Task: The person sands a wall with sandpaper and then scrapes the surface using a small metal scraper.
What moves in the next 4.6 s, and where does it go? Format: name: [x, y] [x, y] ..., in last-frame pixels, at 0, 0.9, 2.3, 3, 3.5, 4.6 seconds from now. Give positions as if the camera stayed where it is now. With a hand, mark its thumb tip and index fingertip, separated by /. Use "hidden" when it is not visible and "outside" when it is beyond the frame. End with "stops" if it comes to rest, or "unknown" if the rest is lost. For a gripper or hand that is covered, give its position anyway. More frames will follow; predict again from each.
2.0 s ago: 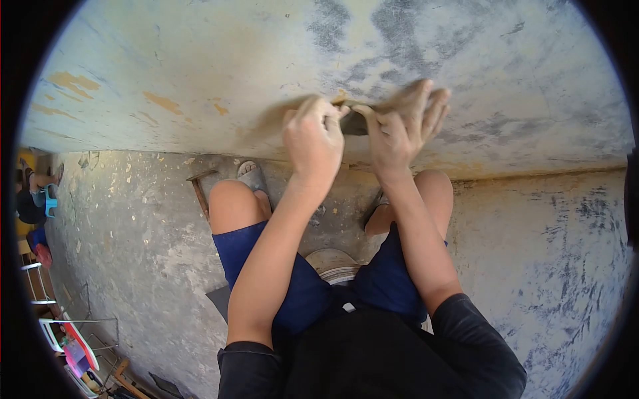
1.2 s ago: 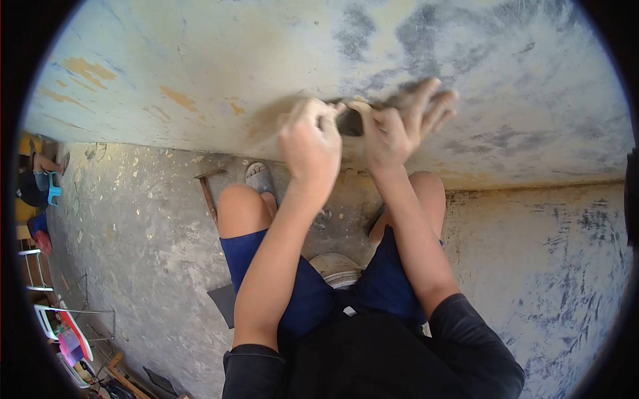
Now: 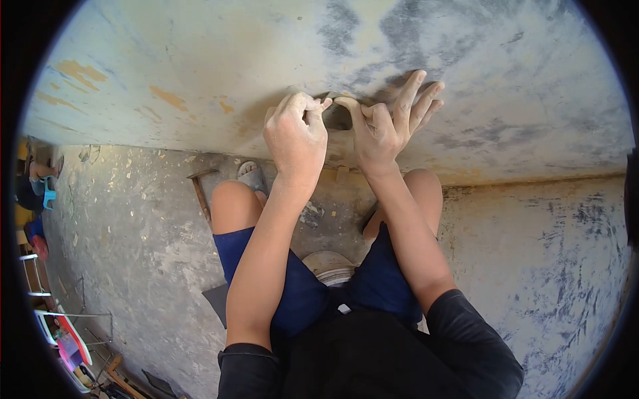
worn piece of dark sandpaper: [337, 115] [347, 120] [354, 126] [333, 115] stops
left hand: [322, 101]/[315, 111] [330, 103]/[325, 114] [332, 105]/[329, 116] [314, 107]/[310, 119] [306, 108]/[305, 119] [319, 107]/[312, 120]
right hand: [343, 97]/[368, 119] [351, 99]/[373, 121] [363, 103]/[381, 126] [333, 94]/[360, 115] stops

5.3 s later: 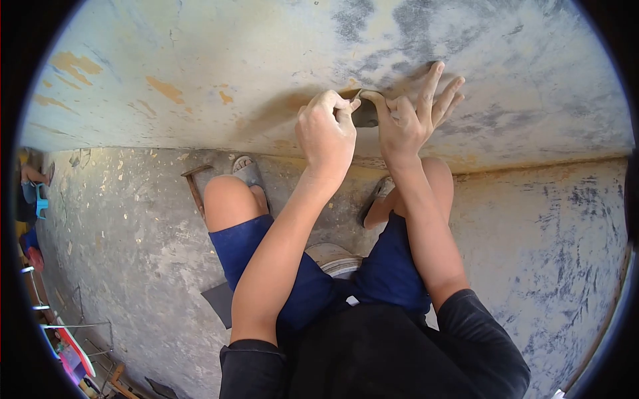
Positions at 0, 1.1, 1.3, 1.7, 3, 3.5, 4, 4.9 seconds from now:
worn piece of dark sandpaper: [364, 112] [358, 126] [355, 133] [363, 131] [359, 160] [362, 139] [366, 125] [367, 125]
left hand: [346, 98]/[342, 107] [345, 116]/[330, 122] [343, 123]/[330, 128] [327, 105]/[347, 119] [360, 157]/[358, 146] [356, 134]/[354, 133] [359, 120]/[355, 124] [360, 117]/[355, 123]
right hand: [371, 89]/[390, 111] [368, 131]/[391, 144] [369, 152]/[382, 154] [360, 161]/[371, 164] [361, 159]/[361, 155] [368, 136]/[373, 137] [370, 123]/[377, 130] [374, 122]/[376, 130]

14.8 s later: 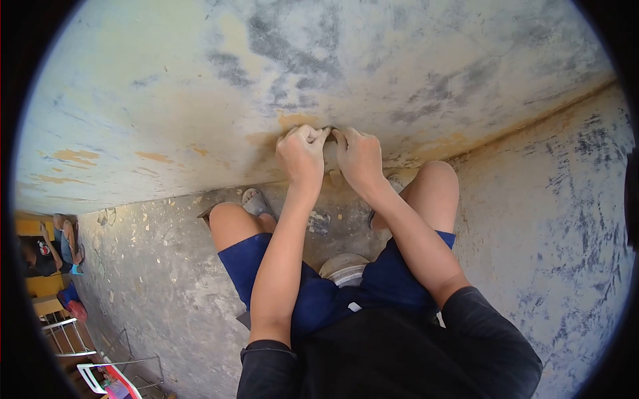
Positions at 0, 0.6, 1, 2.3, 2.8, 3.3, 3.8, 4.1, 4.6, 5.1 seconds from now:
worn piece of dark sandpaper: [330, 137] [330, 133] [331, 139] [330, 139] [327, 159] [326, 156] [336, 150] [334, 152] stops
left hand: [327, 128]/[316, 136] [327, 132]/[317, 139] [327, 132]/[315, 139] [326, 133]/[315, 140] [312, 160]/[311, 148] [316, 165]/[318, 156] [324, 152]/[322, 148] [325, 149]/[319, 148] [328, 143]/[321, 147] [323, 141]/[321, 144]
right hand: [337, 134]/[342, 140] [337, 136]/[342, 143] [337, 132]/[344, 140] [338, 136]/[343, 141] [346, 159]/[338, 147] [345, 161]/[336, 147] [350, 154]/[344, 144] [341, 151]/[340, 145] [336, 140]/[338, 142] [334, 140]/[335, 145]

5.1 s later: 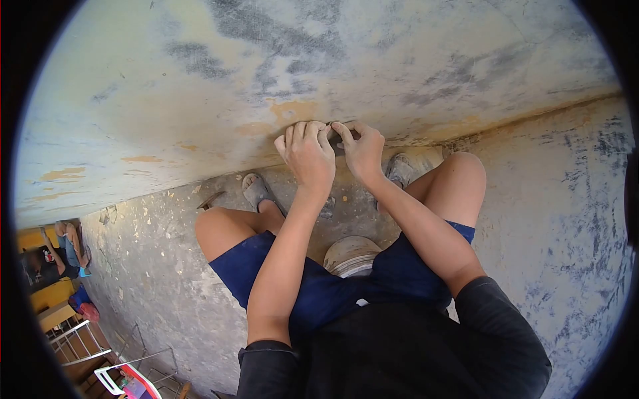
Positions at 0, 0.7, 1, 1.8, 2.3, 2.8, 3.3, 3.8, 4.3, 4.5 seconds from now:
worn piece of dark sandpaper: [335, 141] [336, 140] [336, 140] [337, 138] [335, 137] [334, 135] [336, 131] [333, 130] [330, 130] [331, 123]
left hand: [324, 127]/[322, 130] [324, 125]/[323, 129] [324, 125]/[323, 129] [325, 124]/[323, 129] [323, 126]/[322, 131] [322, 124]/[321, 129] [323, 120]/[321, 127] [318, 116]/[317, 124] [315, 111]/[313, 121] [313, 105]/[312, 117]
right hand: [337, 124]/[338, 129] [339, 120]/[342, 121] [340, 120]/[340, 122] [340, 121]/[341, 123] [338, 123]/[340, 127] [339, 121]/[340, 124] [342, 117]/[344, 121] [338, 113]/[338, 117] [335, 108]/[336, 114] [337, 100]/[337, 108]

